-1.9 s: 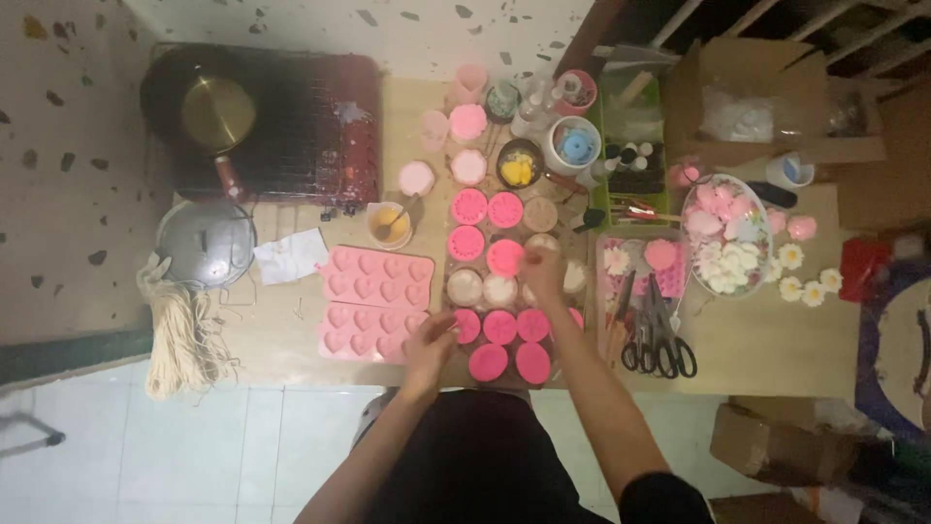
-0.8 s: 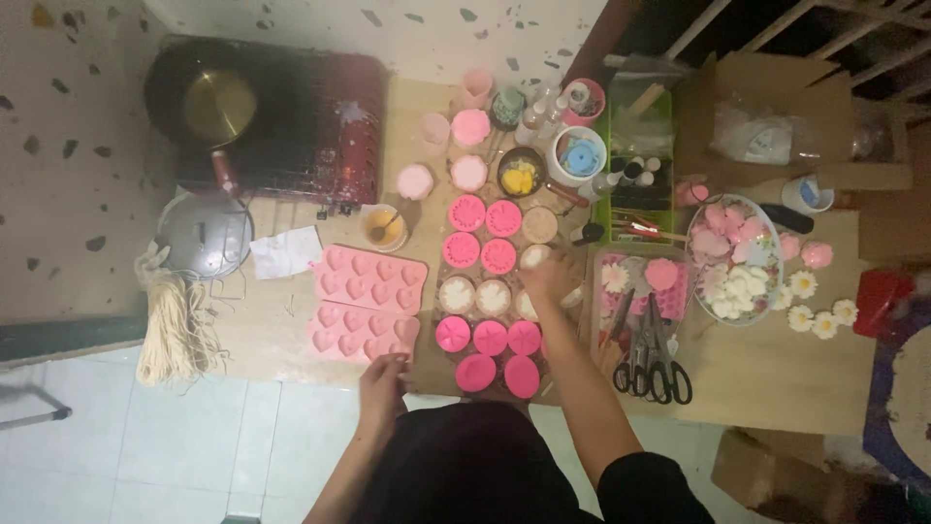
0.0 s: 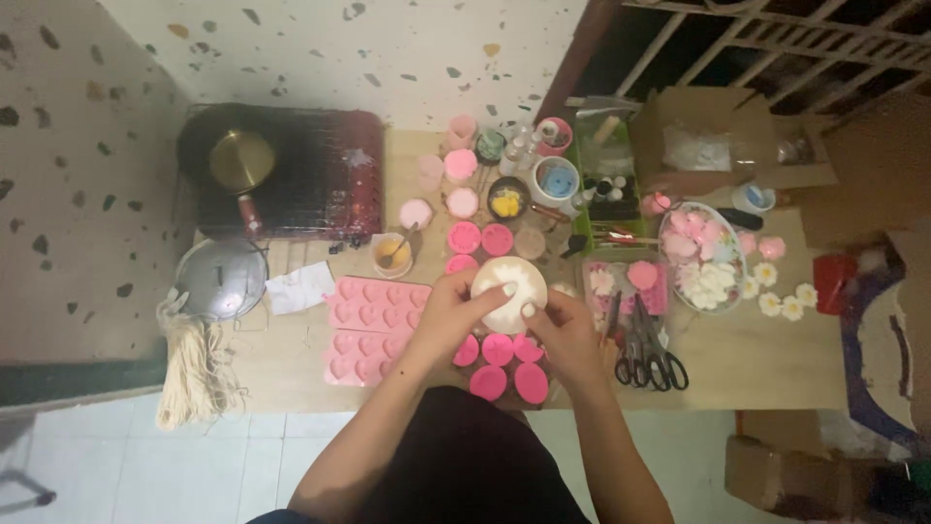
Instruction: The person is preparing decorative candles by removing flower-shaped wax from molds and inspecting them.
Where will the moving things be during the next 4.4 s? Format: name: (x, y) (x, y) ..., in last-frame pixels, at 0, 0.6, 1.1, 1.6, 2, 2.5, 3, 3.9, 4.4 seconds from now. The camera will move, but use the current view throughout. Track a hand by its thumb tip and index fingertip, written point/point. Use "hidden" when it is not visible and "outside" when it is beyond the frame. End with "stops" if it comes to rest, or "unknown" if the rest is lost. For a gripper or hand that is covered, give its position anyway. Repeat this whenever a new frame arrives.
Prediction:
translucent beige round silicone mold: (509, 294) (521, 309) (508, 330) (502, 351) (512, 322) (509, 326) (517, 314) (508, 306) (493, 300)
white wax daisy: (509, 295) (521, 310) (507, 331) (502, 351) (512, 323) (509, 326) (517, 315) (506, 311) (491, 306)
left hand: (506, 294)/(510, 286) (512, 303)/(526, 296) (505, 337)/(522, 319) (500, 366)/(516, 342) (512, 337)/(525, 316) (505, 339)/(525, 314) (517, 315)/(527, 295) (504, 295)/(521, 289) (490, 283)/(502, 286)
right hand: (527, 310)/(519, 300) (543, 338)/(530, 314) (533, 349)/(521, 330) (527, 351)/(514, 341) (557, 308)/(530, 300) (532, 343)/(523, 323) (532, 327)/(531, 320) (542, 317)/(523, 315) (510, 328)/(503, 321)

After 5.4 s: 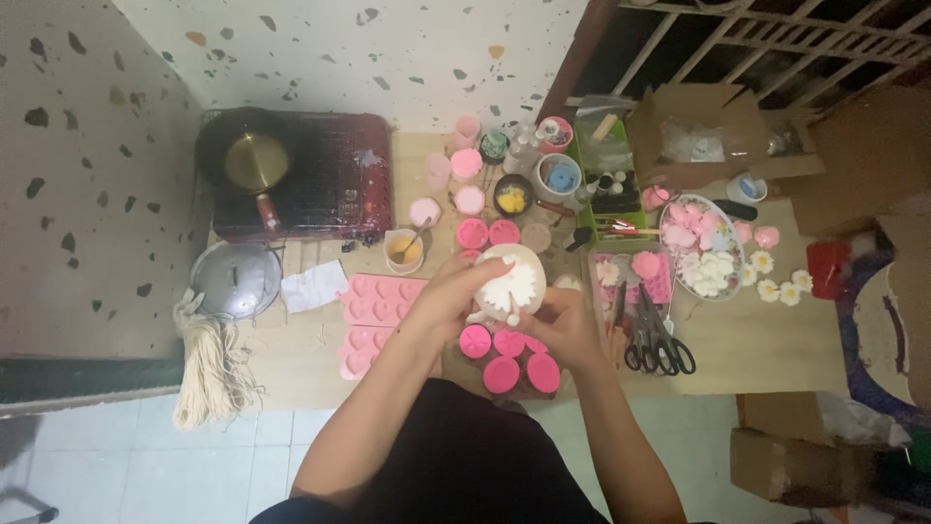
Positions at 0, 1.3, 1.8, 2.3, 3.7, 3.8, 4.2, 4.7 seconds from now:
translucent beige round silicone mold: (509, 282) (461, 293) (621, 306) (656, 297) (277, 414) (276, 414) (250, 413) (334, 311)
white wax daisy: (509, 287) (440, 290) (705, 292) (821, 288) hidden hidden hidden hidden
short candle wick: hidden hidden hidden hidden hidden hidden (324, 328) (362, 308)
left hand: (505, 262)/(515, 263) (444, 277)/(457, 283) (602, 302)/(602, 300) (644, 296)/(640, 297) (258, 433)/(263, 429) (257, 433)/(261, 429) (230, 429)/(239, 421) (304, 323)/(314, 308)
right hand: (514, 319)/(509, 304) (437, 322)/(489, 269) (629, 335)/(674, 282) (757, 299)/(765, 300) (344, 342)/(337, 340) (332, 342)/(328, 341) (327, 342)/(323, 336) (382, 310)/(370, 298)

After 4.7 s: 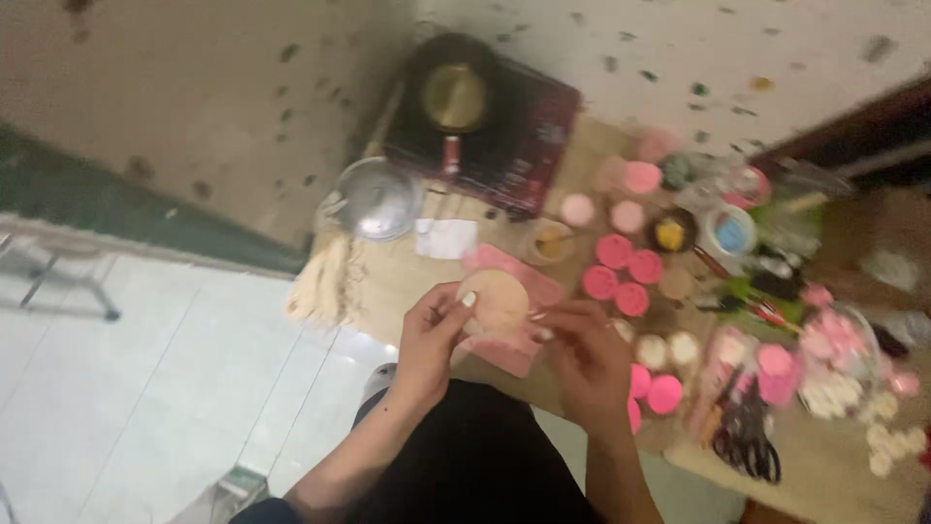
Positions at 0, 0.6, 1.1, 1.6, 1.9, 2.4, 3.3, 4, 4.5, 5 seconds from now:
translucent beige round silicone mold: (493, 303) (614, 325) (641, 325) (649, 327) (655, 335) (652, 341) (647, 321) (655, 313) stops
short candle wick: (535, 319) (629, 334) (645, 334) (645, 341) (647, 343) hidden hidden hidden hidden hidden
left hand: (465, 303)/(473, 291) (583, 323)/(586, 307) (605, 333)/(605, 314) (616, 347)/(612, 326) (623, 355)/(621, 327) (605, 330)/(606, 318) (497, 353)/(497, 345) (494, 352)/(489, 344) (529, 342)/(522, 333) (576, 348)/(580, 335)
right hand: (552, 329)/(549, 314) (620, 351)/(645, 334) (631, 349)/(679, 334) (631, 349)/(676, 336) (629, 351)/(672, 339) (661, 366)/(699, 347) (654, 311)/(654, 302) (624, 331)/(632, 318) (569, 336)/(591, 300) (603, 353)/(602, 340)

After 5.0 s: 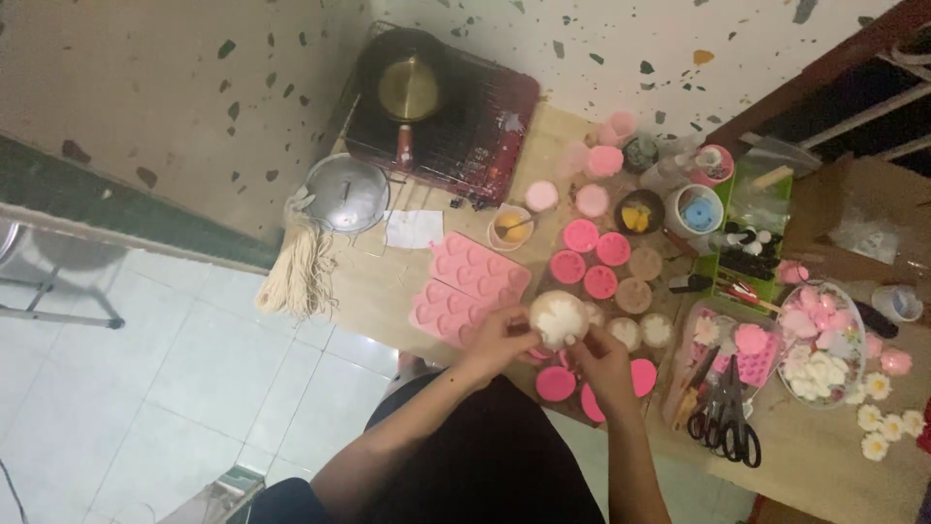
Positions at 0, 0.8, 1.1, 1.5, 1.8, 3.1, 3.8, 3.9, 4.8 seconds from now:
translucent beige round silicone mold: (559, 319) (566, 336) (563, 348) (566, 361) (570, 376) (644, 339) (633, 340) (636, 344) (843, 420)
white wax daisy: (559, 322) (564, 339) (561, 349) (563, 362) (566, 377) (637, 338) (627, 340) (630, 344) (823, 417)
left hand: (539, 335)/(545, 323) (557, 325)/(573, 325) (562, 340)/(575, 333) (566, 356)/(585, 349) (568, 375)/(584, 369) (649, 335)/(653, 320) (644, 325)/(647, 322) (645, 326)/(653, 328) (836, 396)/(826, 396)
right hand: (573, 343)/(573, 330) (582, 372)/(570, 371) (576, 366)/(579, 363) (598, 381)/(582, 375) (598, 371)/(595, 384) (653, 345)/(638, 341) (641, 357)/(635, 346) (649, 364)/(638, 353) (853, 456)/(826, 439)

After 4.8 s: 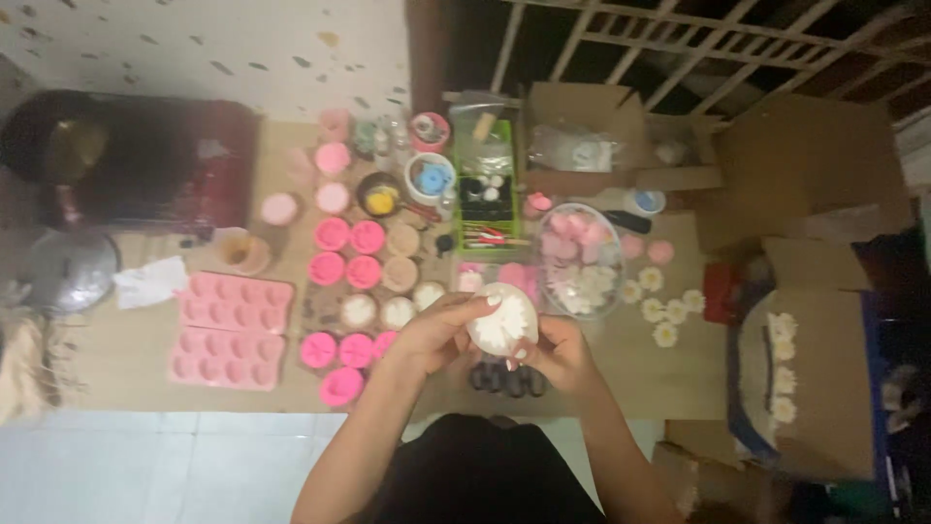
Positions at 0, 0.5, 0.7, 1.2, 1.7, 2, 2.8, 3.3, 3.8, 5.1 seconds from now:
translucent beige round silicone mold: (502, 319) (611, 320) (634, 314) (680, 333) (677, 340) (660, 337) (642, 357) (649, 347) (641, 329) (407, 363)
white wax daisy: (502, 320) (616, 327) (641, 319) (680, 334) (678, 343) (668, 339) (659, 358) (668, 349) (681, 301) hidden
left hand: (491, 299)/(506, 299) (610, 316)/(613, 312) (631, 311)/(627, 309) (656, 314)/(661, 321) (657, 319)/(660, 325) (640, 337)/(639, 333) (633, 363)/(633, 358) (635, 362)/(635, 350) (601, 323)/(603, 325) (384, 364)/(393, 348)
right hand: (517, 347)/(510, 339) (621, 346)/(622, 316) (663, 351)/(735, 307) (664, 359)/(756, 311) (658, 361)/(739, 310) (661, 364)/(720, 303) (643, 377)/(689, 334) (658, 361)/(706, 321) (697, 290)/(684, 289) (424, 332)/(413, 352)

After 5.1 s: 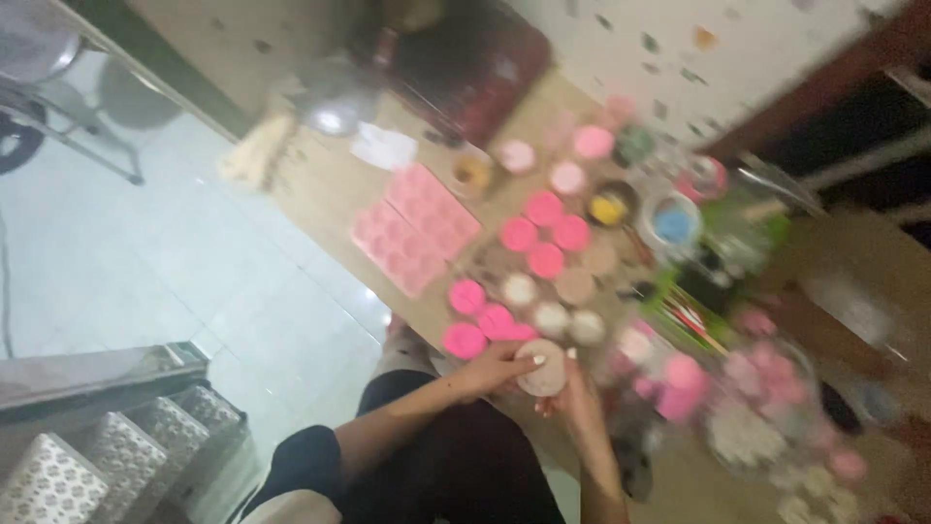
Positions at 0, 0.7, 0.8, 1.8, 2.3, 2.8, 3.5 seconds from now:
translucent beige round silicone mold: (541, 367) (283, 259) (283, 250) (377, 145) (376, 140) (382, 144) (404, 165)
short candle wick: hidden (373, 193) (373, 193) (388, 149) (375, 139) (382, 150) hidden
left hand: (531, 356)/(538, 346) (272, 260)/(285, 260) (272, 252)/(286, 253) (361, 144)/(380, 149) (369, 146)/(389, 154) (372, 151)/(384, 156) (390, 173)/(404, 155)
right hand: (574, 354)/(546, 360) (363, 212)/(360, 211) (366, 211)/(363, 210) (389, 163)/(389, 152) (375, 151)/(376, 141) (380, 160)/(392, 157) (407, 182)/(429, 182)

